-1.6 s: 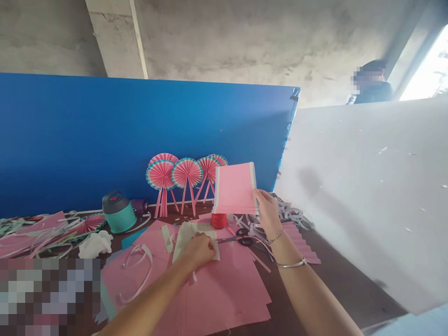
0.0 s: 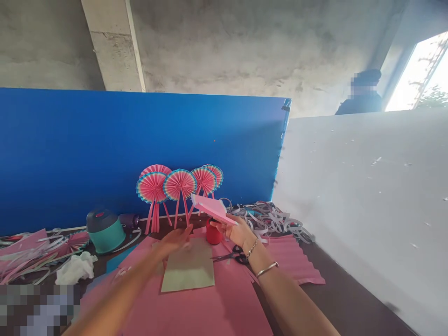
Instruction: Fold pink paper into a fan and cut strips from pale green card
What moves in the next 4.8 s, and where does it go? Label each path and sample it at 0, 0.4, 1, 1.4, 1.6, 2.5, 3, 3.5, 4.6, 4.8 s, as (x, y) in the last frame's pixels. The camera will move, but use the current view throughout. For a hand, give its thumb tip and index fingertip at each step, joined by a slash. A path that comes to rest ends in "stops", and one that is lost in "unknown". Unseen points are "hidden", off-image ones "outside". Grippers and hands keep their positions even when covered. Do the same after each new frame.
pink paper sheet with striped edges: (212, 208) (227, 200) (240, 200) (208, 224) (199, 237) (170, 235) (168, 236) (186, 248) (192, 253) (199, 252)
red thread spool: (214, 234) (214, 234) (214, 234) (214, 233) (214, 232) (214, 230) (205, 220) stops
left hand: (191, 230)/(186, 245) (216, 272)/(209, 290) (239, 256)/(246, 255) (195, 237)/(207, 238) (190, 243)/(191, 241) (166, 247)/(164, 245) (165, 248)/(164, 245) (179, 254)/(181, 252) (185, 259)/(188, 254) (182, 260)/(180, 246)
right hand: (225, 215)/(219, 214) (237, 209)/(234, 205) (257, 213)/(255, 216) (228, 232)/(229, 239) (228, 232)/(227, 242) (217, 231)/(223, 215) (201, 224)/(213, 214) (220, 263)/(209, 241) (212, 275)/(210, 276) (217, 271)/(215, 273)

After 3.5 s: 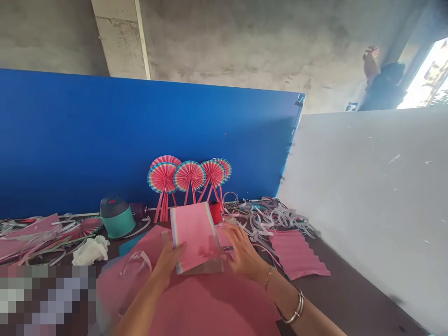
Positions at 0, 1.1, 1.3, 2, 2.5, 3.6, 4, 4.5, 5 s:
pink paper sheet with striped edges: (195, 237) (201, 242) (207, 242) (206, 241) (205, 241) (204, 236) (183, 217) (189, 215) (210, 236)
left hand: (190, 241)/(192, 240) (196, 246)/(197, 242) (193, 247)/(190, 235) (193, 260)/(198, 264) (198, 263)/(201, 270) unknown
right hand: (230, 252)/(219, 231) (221, 263)/(219, 263) (226, 260)/(223, 262) (227, 255)/(223, 258) (224, 262)/(225, 265) (219, 258)/(215, 261) (226, 250)/(218, 246) outside outside/(236, 329)

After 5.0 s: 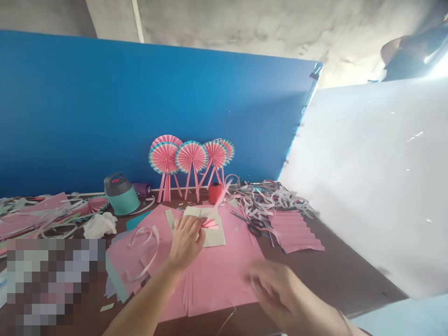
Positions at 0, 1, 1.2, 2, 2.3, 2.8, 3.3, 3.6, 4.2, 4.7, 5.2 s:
pink paper sheet with striped edges: (212, 215) (213, 220) (214, 221) (213, 221) (213, 222) (213, 219) (213, 221) (215, 211) (200, 205) (204, 218) (208, 221)
left hand: (200, 227)/(206, 223) (197, 234)/(202, 238) (198, 234)/(202, 238) (197, 234)/(202, 239) (198, 234)/(202, 239) (203, 240)/(215, 239) (190, 240)/(198, 244) (201, 228)/(204, 230) (191, 228)/(197, 212) (201, 237)/(214, 234) (194, 236)/(200, 240)
right hand: (253, 299)/(236, 291) (232, 230)/(225, 233) (233, 230)/(230, 233) (232, 228)/(230, 230) (233, 229)/(230, 231) (229, 233)/(226, 237) (234, 235)/(231, 237) (232, 226)/(225, 228) (230, 242)/(221, 234) (230, 236)/(223, 234) (226, 234)/(220, 236)

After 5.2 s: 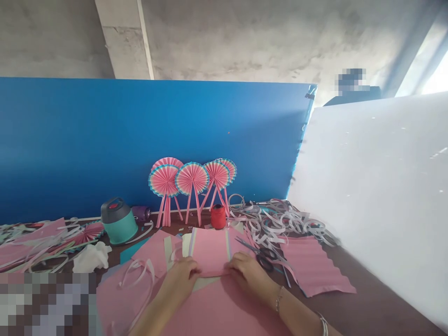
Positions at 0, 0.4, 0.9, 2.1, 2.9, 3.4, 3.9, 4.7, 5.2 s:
pink paper sheet with striped edges: (211, 251) (212, 251) (213, 251) (213, 251) (203, 240) (211, 248) (213, 251) stops
left hand: (195, 272)/(201, 277) (195, 268)/(201, 269) (194, 266)/(199, 269) (195, 273)/(209, 278) (203, 258)/(206, 268) (209, 272)/(219, 259) (197, 271)/(204, 277) (193, 272)/(199, 275) (192, 267)/(195, 271)
right hand: (231, 268)/(225, 270) (239, 267)/(233, 270) (240, 264)/(235, 268) (236, 275)/(228, 276) (228, 276)/(218, 273) (230, 269)/(225, 269) (235, 269)/(227, 270) (234, 268)/(233, 270) (235, 264)/(232, 268)

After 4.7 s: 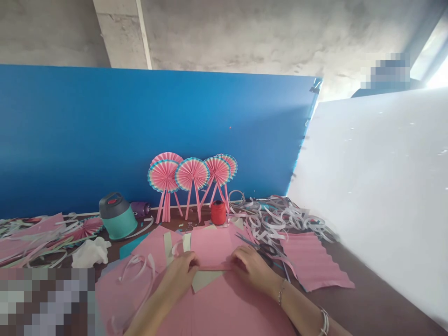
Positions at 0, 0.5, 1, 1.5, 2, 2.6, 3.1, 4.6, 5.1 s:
pink paper sheet with striped edges: (213, 248) (212, 247) (213, 246) (212, 246) (213, 245) (216, 239) (206, 232) (213, 251) (213, 251)
left hand: (192, 267)/(198, 270) (191, 262)/(194, 266) (190, 259)/(194, 265) (189, 260)/(194, 264) (198, 269)/(218, 264) (187, 263)/(198, 266) (199, 252)/(202, 258) (196, 262)/(200, 267) (195, 261)/(201, 266)
right hand: (233, 264)/(233, 266) (234, 260)/(232, 264) (233, 257)/(232, 262) (234, 258)/(232, 261) (232, 264)/(225, 267) (234, 259)/(223, 259) (225, 279)/(215, 269) (234, 259)/(232, 262) (234, 258)/(232, 263)

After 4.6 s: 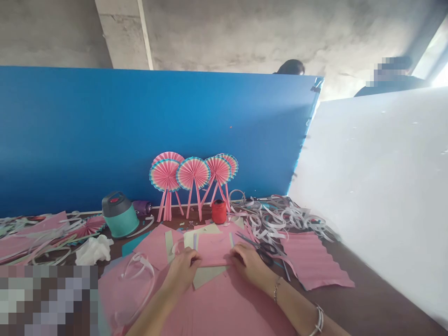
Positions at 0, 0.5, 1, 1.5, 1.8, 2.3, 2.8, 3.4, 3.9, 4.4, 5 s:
pink paper sheet with striped edges: (214, 249) (214, 250) (213, 249) (217, 239) (208, 245) (211, 241) (207, 239) (213, 250) stops
left hand: (196, 260)/(201, 265) (196, 259)/(201, 264) (197, 266)/(214, 266) (191, 255)/(200, 253) (209, 250)/(210, 265) (209, 252)/(213, 256) (196, 252)/(206, 240) (207, 267)/(212, 269) (196, 263)/(204, 268) (196, 257)/(203, 260) (196, 259)/(201, 260)
right hand: (234, 257)/(233, 261) (234, 256)/(233, 262) (233, 266)/(222, 266) (237, 257)/(228, 257) (227, 270)/(220, 270) (235, 258)/(227, 255) (254, 244)/(247, 235) (232, 265)/(229, 269) (236, 263)/(228, 261) (234, 252)/(231, 256) (236, 255)/(233, 259)

